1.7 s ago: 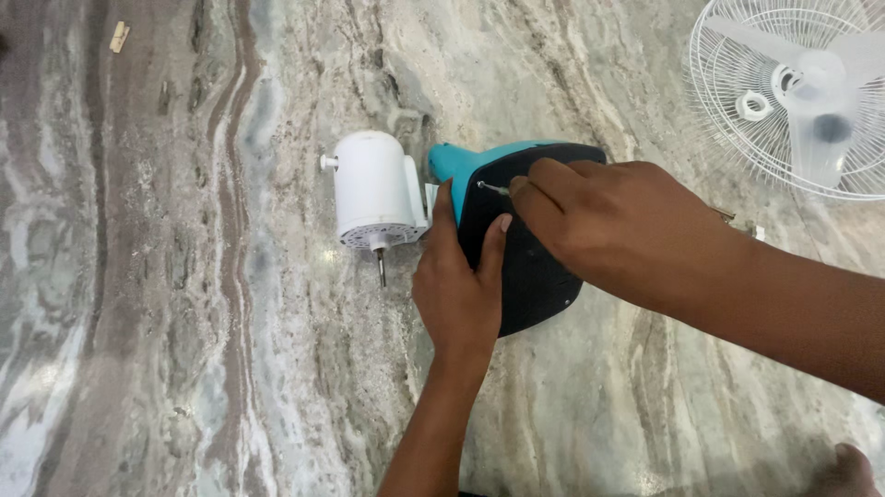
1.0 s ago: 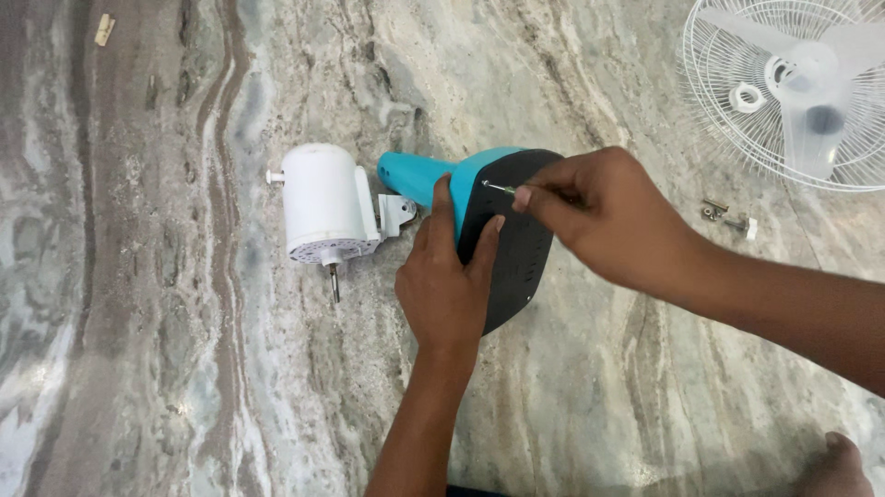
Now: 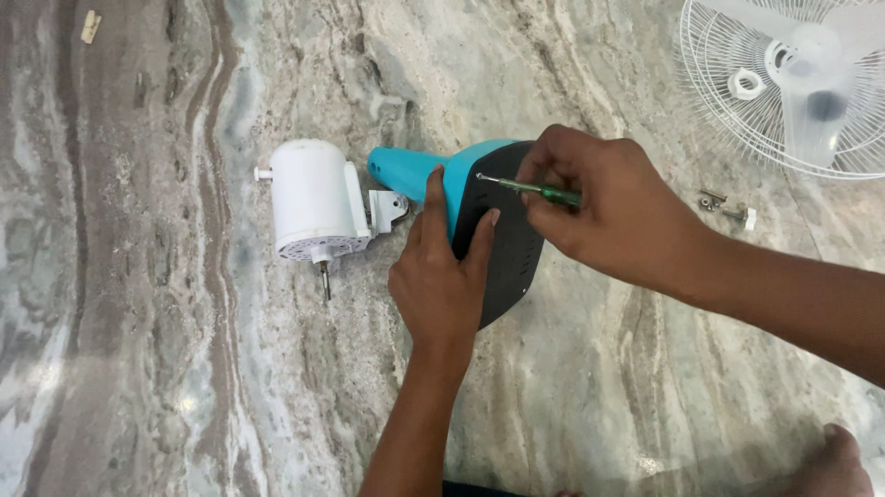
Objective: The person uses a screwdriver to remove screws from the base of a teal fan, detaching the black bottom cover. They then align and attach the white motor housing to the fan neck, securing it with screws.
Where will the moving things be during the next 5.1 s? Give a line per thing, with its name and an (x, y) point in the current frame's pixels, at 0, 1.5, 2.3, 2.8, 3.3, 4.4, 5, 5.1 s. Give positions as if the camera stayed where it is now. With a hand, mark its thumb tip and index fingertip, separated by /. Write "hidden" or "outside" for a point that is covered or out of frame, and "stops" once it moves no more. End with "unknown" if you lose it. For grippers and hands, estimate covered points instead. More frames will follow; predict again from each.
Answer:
green-handled screwdriver: (536, 191) (507, 179) (503, 182) (503, 185) (502, 182) (513, 190) (493, 202) (494, 202)
small silver screw: (480, 175) (479, 172) (478, 177) (474, 176) (475, 177) (472, 185) (470, 194) (470, 193)
left hand: (494, 209)/(435, 165) (498, 208)/(455, 146) (498, 212)/(453, 152) (493, 213)/(451, 153) (498, 212)/(452, 156) (470, 205)/(455, 156) (459, 207)/(460, 163) (459, 207)/(460, 166)
right hand: (531, 206)/(531, 184) (527, 197)/(520, 174) (551, 196)/(515, 166) (512, 199)/(508, 209) (563, 195)/(522, 160) (526, 206)/(521, 184) (553, 221)/(508, 188) (551, 218)/(509, 189)

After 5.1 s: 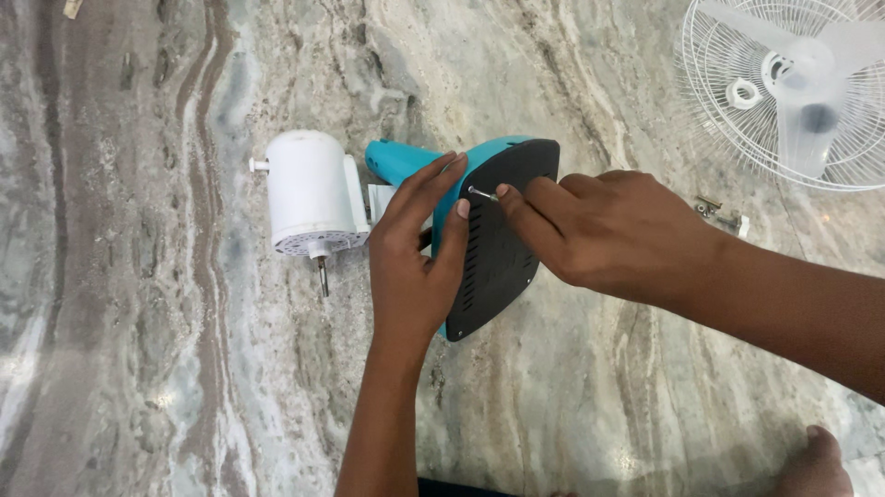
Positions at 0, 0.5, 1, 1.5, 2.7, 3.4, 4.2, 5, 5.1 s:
green-handled screwdriver: (495, 199) (492, 202) (491, 200) (521, 204) (493, 203) (489, 200) (662, 208) (643, 216) (646, 207)
small silver screw: (472, 189) (467, 192) (466, 190) (472, 186) (464, 192) (463, 190) (461, 194) (429, 191) (387, 191)
left hand: (461, 203)/(462, 162) (459, 203)/(458, 164) (457, 202)/(456, 157) (465, 199)/(462, 154) (473, 205)/(455, 165) (469, 205)/(452, 163) (493, 212)/(455, 154) (473, 224)/(442, 212) (454, 221)/(426, 209)
right hand: (551, 216)/(511, 186) (515, 230)/(508, 198) (511, 205)/(506, 223) (520, 219)/(510, 194) (508, 219)/(501, 220) (502, 198)/(495, 228) (655, 222)/(662, 204) (639, 235)/(649, 229) (633, 226)/(639, 220)

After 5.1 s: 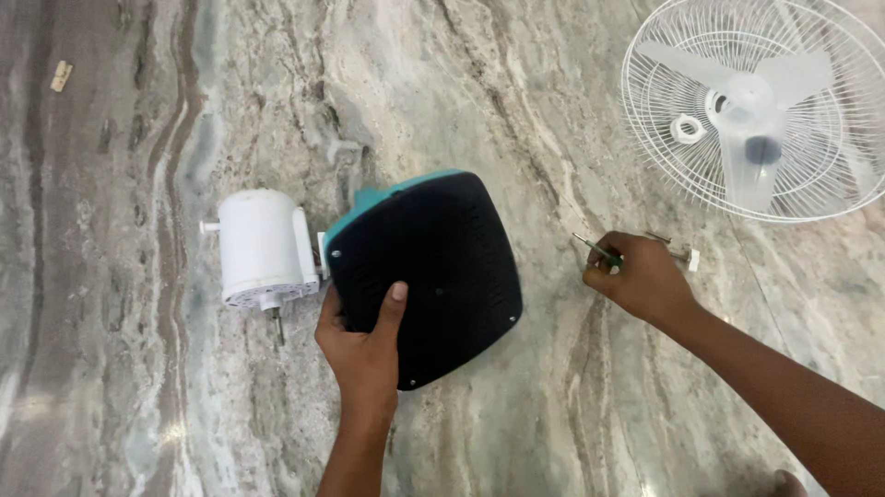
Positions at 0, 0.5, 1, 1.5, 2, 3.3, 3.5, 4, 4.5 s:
green-handled screwdriver: (602, 253) (598, 186) (538, 169) (511, 159) (487, 168) (478, 172) (476, 166) (489, 163) (490, 159)
small silver screw: (336, 254) (294, 256) (290, 257) (310, 253) (315, 250) (318, 249) stops
small silver screw: hidden (547, 202) (481, 188) (455, 179) (446, 179) hidden hidden hidden hidden
left hand: (401, 282)/(378, 267) (373, 288)/(363, 275) (367, 286)/(361, 270) (382, 284)/(374, 270) stops
right hand: (590, 272)/(597, 265) (557, 219)/(556, 208) (489, 198)/(486, 185) (466, 190)/(469, 178) (457, 184)/(455, 177) (451, 193)/(452, 177) (462, 199)/(458, 180) (467, 203)/(469, 182) (464, 198)/(467, 178)

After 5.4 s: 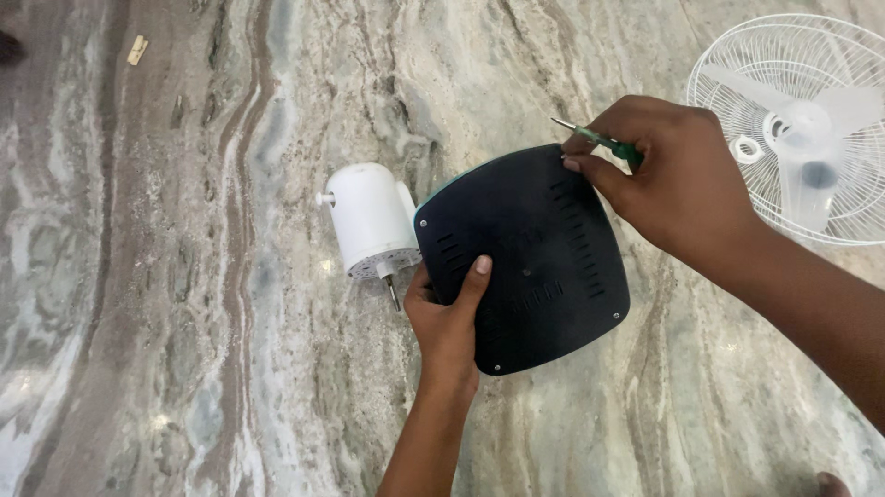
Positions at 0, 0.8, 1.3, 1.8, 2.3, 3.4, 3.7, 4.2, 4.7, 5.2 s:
green-handled screwdriver: (600, 139) (595, 153) (597, 153) (624, 164) (642, 172) (595, 167) (601, 170) (600, 170) (606, 174) (617, 182)
right hand: (570, 163)/(576, 150) (571, 163)/(583, 153) (575, 164)/(583, 150) (612, 176)/(626, 150) (621, 179)/(621, 163) (621, 189)/(618, 166) (621, 196)/(633, 169) (613, 191)/(638, 179) (622, 194)/(640, 185) (629, 205)/(649, 180)

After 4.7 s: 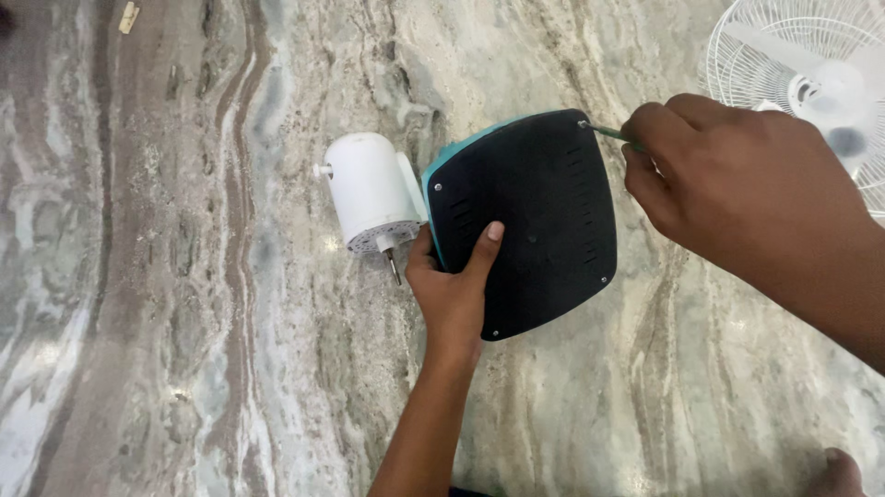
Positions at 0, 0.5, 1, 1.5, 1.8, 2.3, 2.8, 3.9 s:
green-handled screwdriver: (618, 135) (631, 144) (620, 133) (635, 135) (630, 125) (639, 124) stops
right hand: (636, 156)/(655, 146) (642, 168)/(664, 141) (637, 164)/(647, 136) (650, 152)/(667, 133) (642, 156)/(664, 122) (642, 148)/(677, 126) (659, 136)/(677, 119) (645, 149)/(684, 115)

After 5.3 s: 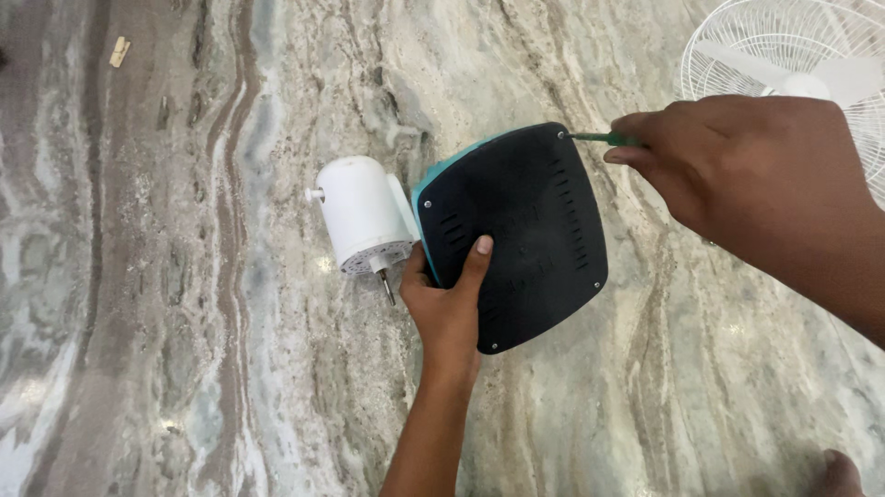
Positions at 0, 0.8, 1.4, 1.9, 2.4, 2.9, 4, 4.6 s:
teal fan base with black bottom cover: (510, 236) (508, 235) (514, 240) (509, 233) (504, 232) (502, 227) (504, 231) (492, 243)
green-handled screwdriver: (615, 139) (606, 140) (590, 139) (560, 130) (561, 127) (559, 119) (562, 126) (585, 165)
small silver screw: (427, 204) (417, 206) (428, 207) (409, 206) (403, 203) (399, 200) (405, 199) (456, 198)
small silver screw: (561, 134) (552, 131) (560, 136) (541, 122) (536, 125) (530, 117) (539, 123) (557, 161)
left hand: (487, 240)/(462, 225) (482, 238)/(453, 226) (483, 240)/(463, 226) (460, 230)/(452, 220) (454, 228)/(449, 217) (453, 224)/(446, 212) (461, 225)/(453, 213) (485, 235)/(464, 227)
right hand: (616, 165)/(632, 136) (625, 164)/(631, 132) (627, 162)/(614, 142) (614, 166)/(582, 118) (583, 130)/(582, 141) (573, 119)/(565, 122) (576, 135)/(607, 144) (590, 165)/(588, 178)

